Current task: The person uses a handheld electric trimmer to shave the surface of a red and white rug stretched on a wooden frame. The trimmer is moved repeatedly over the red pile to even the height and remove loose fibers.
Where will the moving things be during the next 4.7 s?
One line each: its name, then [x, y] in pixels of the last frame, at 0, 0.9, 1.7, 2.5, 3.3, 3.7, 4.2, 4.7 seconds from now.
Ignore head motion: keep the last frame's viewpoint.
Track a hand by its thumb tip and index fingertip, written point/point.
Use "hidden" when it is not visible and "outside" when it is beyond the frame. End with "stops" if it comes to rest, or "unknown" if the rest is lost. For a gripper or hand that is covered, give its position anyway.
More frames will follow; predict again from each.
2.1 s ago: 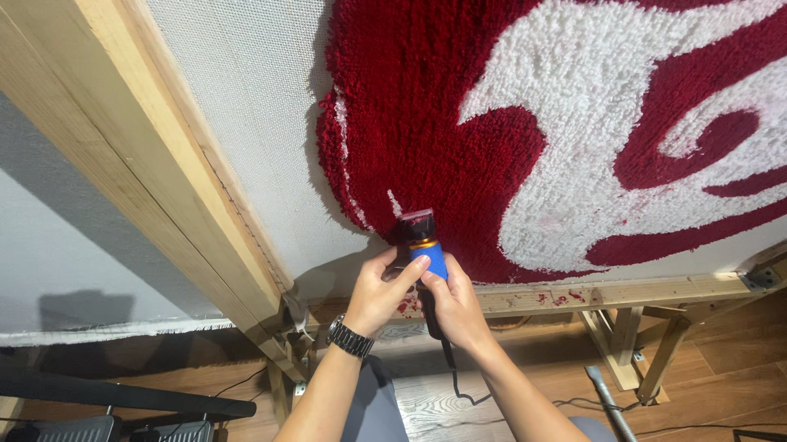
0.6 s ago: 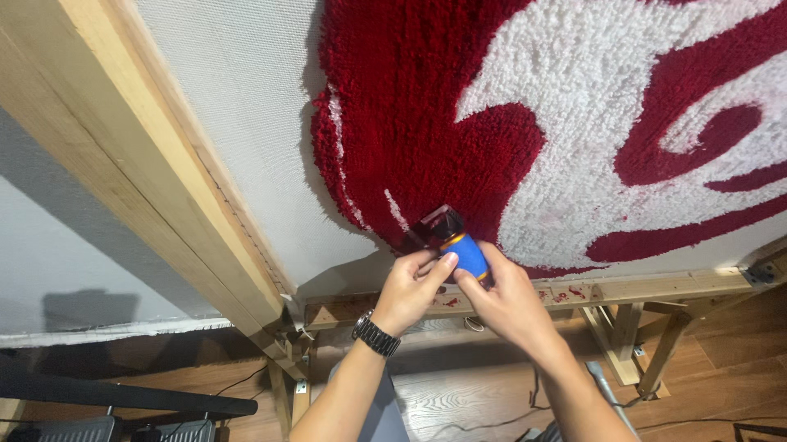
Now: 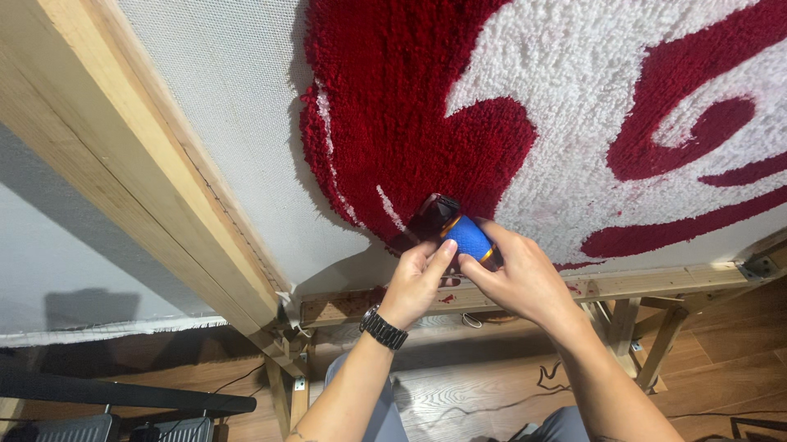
electric trimmer with blue grip: [469, 239] [463, 232] [463, 232] [457, 230] [449, 229] [461, 233] [450, 234] [445, 233]
left hand: [460, 243]/[466, 250] [454, 237]/[461, 246] [451, 240]/[461, 256] [447, 238]/[457, 251] [441, 234]/[454, 247] [447, 242]/[461, 253] [437, 244]/[451, 253] [432, 242]/[447, 252]
right hand: [454, 258]/[477, 256] [451, 252]/[467, 238] [452, 252]/[471, 244] [447, 250]/[465, 237] [441, 251]/[458, 237] [449, 255]/[470, 250] [442, 254]/[463, 247] [437, 252]/[457, 244]

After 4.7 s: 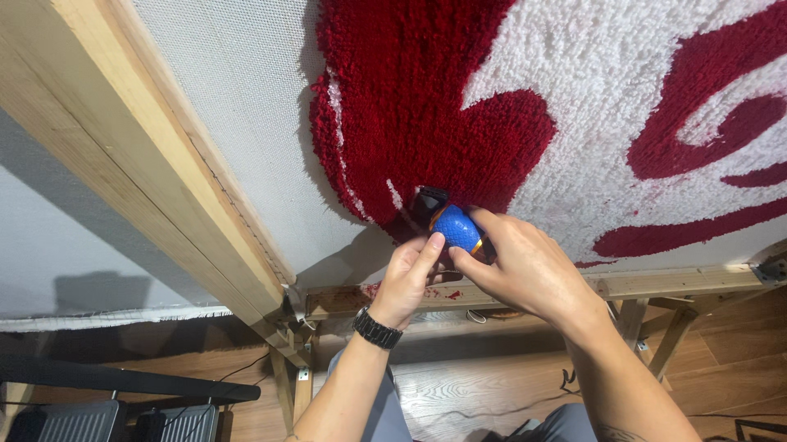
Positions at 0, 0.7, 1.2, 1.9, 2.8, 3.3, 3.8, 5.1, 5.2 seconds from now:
electric trimmer with blue grip: [456, 230] [450, 228] [451, 228] [457, 230] [446, 229] [460, 242] [445, 270] [431, 265] [431, 264]
left hand: [442, 238]/[457, 248] [438, 234]/[454, 245] [439, 235]/[456, 242] [441, 241]/[456, 251] [428, 240]/[444, 251] [444, 240]/[461, 248] [436, 262]/[447, 259] [424, 255]/[430, 260] [424, 253]/[432, 258]
right hand: [448, 250]/[468, 242] [442, 248]/[461, 234] [444, 251]/[464, 239] [449, 253]/[470, 244] [438, 250]/[457, 228] [447, 263]/[462, 237] [440, 286]/[441, 259] [426, 273]/[421, 265] [426, 272]/[421, 264]

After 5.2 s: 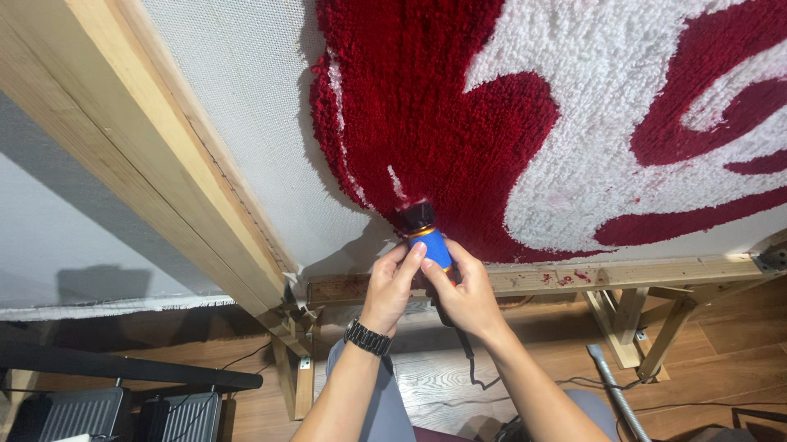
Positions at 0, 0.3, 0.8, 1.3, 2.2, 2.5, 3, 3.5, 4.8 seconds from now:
electric trimmer with blue grip: [432, 252] [429, 247] [427, 244] [426, 239] [429, 243] [426, 241] [423, 235] [426, 236] [427, 229]
left hand: [425, 241]/[432, 246] [424, 239]/[430, 246] [420, 235]/[427, 245] [418, 232]/[426, 243] [421, 237]/[428, 243] [419, 234]/[425, 241] [417, 226]/[424, 236] [422, 226]/[428, 227] [426, 218]/[429, 232]
right hand: [427, 260]/[422, 252] [426, 256]/[421, 250] [422, 253]/[418, 244] [422, 250]/[418, 243] [424, 254]/[420, 247] [421, 251]/[418, 244] [416, 245]/[414, 234] [422, 246]/[416, 228] [421, 238]/[417, 228]

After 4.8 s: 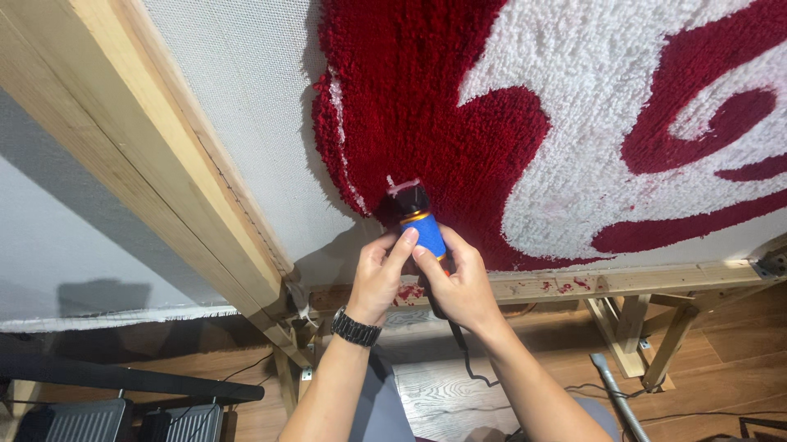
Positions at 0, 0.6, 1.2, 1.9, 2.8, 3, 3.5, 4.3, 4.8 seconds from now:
electric trimmer with blue grip: [425, 238] [420, 228] [419, 242] [417, 240] [409, 229] [407, 226] [402, 217] [409, 225] [437, 228]
left hand: [424, 227]/[427, 241] [414, 218]/[420, 239] [409, 233]/[418, 238] [409, 232]/[417, 244] [402, 220]/[411, 241] [399, 216]/[409, 239] [395, 207]/[406, 235] [395, 215]/[413, 230] [412, 237]/[419, 225]
right hand: [419, 247]/[415, 238] [415, 238]/[410, 230] [413, 254]/[408, 238] [409, 253]/[406, 243] [404, 243]/[400, 235] [402, 239]/[398, 232] [395, 232]/[392, 224] [393, 243]/[402, 216] [420, 252]/[434, 210]

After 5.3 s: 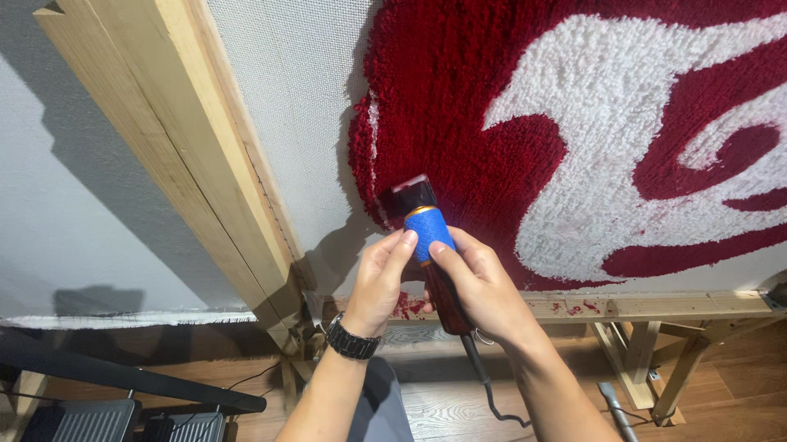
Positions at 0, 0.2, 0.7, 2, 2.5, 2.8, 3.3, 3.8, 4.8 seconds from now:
left hand: [413, 235]/[433, 235] [411, 233]/[431, 240] [410, 226]/[434, 238] [407, 222]/[432, 229] [411, 226]/[434, 232] [409, 222]/[433, 229] [412, 227]/[434, 233] [419, 225]/[431, 242] [424, 223]/[435, 241]
right hand: [433, 251]/[422, 234] [428, 250]/[418, 232] [423, 247]/[409, 228] [427, 246]/[409, 226] [431, 247]/[412, 227] [429, 246]/[412, 225] [433, 246]/[417, 226] [435, 242]/[420, 222] [439, 239]/[423, 217]

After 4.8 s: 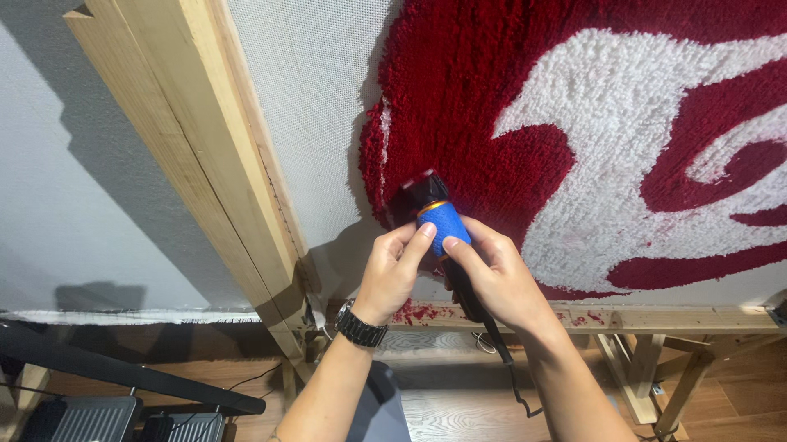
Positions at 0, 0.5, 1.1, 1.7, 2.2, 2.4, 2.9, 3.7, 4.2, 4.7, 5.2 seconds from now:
electric trimmer with blue grip: [445, 228] [443, 226] [452, 229] [462, 218] [456, 212] [453, 210] [456, 214] [458, 209] [453, 209] [457, 214] [479, 220]
left hand: [431, 228]/[442, 247] [429, 226]/[441, 245] [436, 226]/[450, 243] [446, 220]/[460, 234] [443, 211]/[459, 225] [442, 207]/[459, 222] [442, 213]/[466, 221] [440, 213]/[464, 218] [436, 210]/[461, 216] [438, 216]/[463, 218] [464, 231]/[486, 226]
right hand: [445, 245]/[430, 223] [445, 243]/[428, 221] [452, 242]/[438, 220] [465, 231]/[451, 222] [458, 223]/[446, 223] [455, 222]/[444, 223] [457, 228]/[443, 215] [464, 231]/[452, 219] [458, 227]/[445, 215] [457, 233]/[450, 212] [477, 242]/[474, 233]

